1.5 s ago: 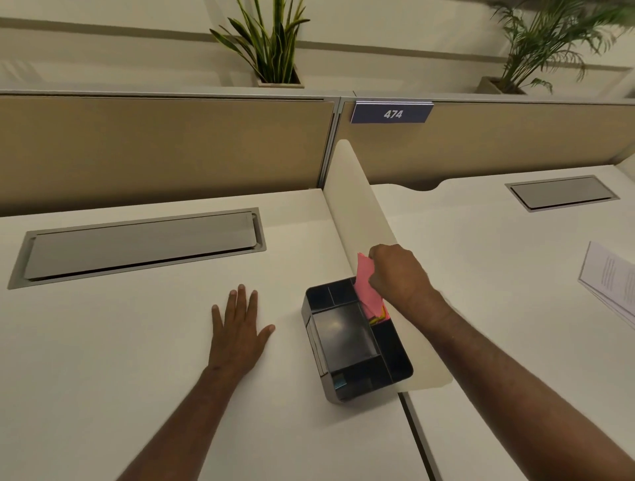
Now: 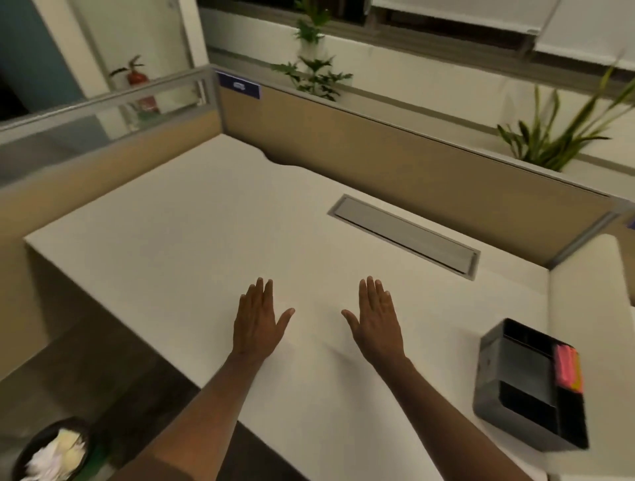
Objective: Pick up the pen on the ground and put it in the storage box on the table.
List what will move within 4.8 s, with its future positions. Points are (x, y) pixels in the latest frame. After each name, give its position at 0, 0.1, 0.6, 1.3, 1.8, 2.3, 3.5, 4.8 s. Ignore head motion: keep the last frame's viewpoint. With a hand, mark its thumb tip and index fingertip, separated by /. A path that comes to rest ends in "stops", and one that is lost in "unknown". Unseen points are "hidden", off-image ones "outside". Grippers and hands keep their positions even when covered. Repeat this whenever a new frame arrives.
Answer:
left hand: (291, 306)/(267, 289) (263, 315)/(238, 293) (88, 426)/(58, 399) outside outside outside outside outside
right hand: (345, 310)/(366, 282) (318, 313)/(339, 283) (148, 394)/(181, 340) outside/(43, 441) outside/(83, 475) outside outside outside

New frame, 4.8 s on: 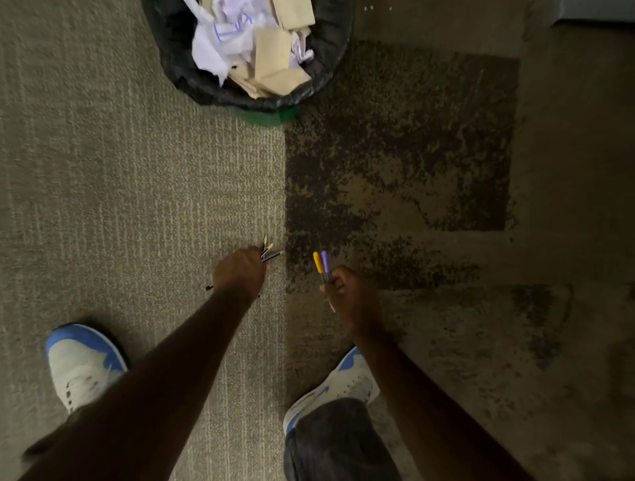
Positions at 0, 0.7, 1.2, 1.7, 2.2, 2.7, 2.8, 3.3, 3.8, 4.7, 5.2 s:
bunch of dark pencils: (264, 257) (272, 315) hidden hidden hidden hidden hidden hidden hidden hidden hidden
yellow and purple capped pens: (324, 275) (346, 307) hidden hidden hidden hidden hidden hidden hidden hidden hidden
left hand: (269, 261)/(254, 257) (278, 280)/(288, 305) unknown
right hand: (320, 285)/(329, 289) (335, 319)/(345, 319) unknown

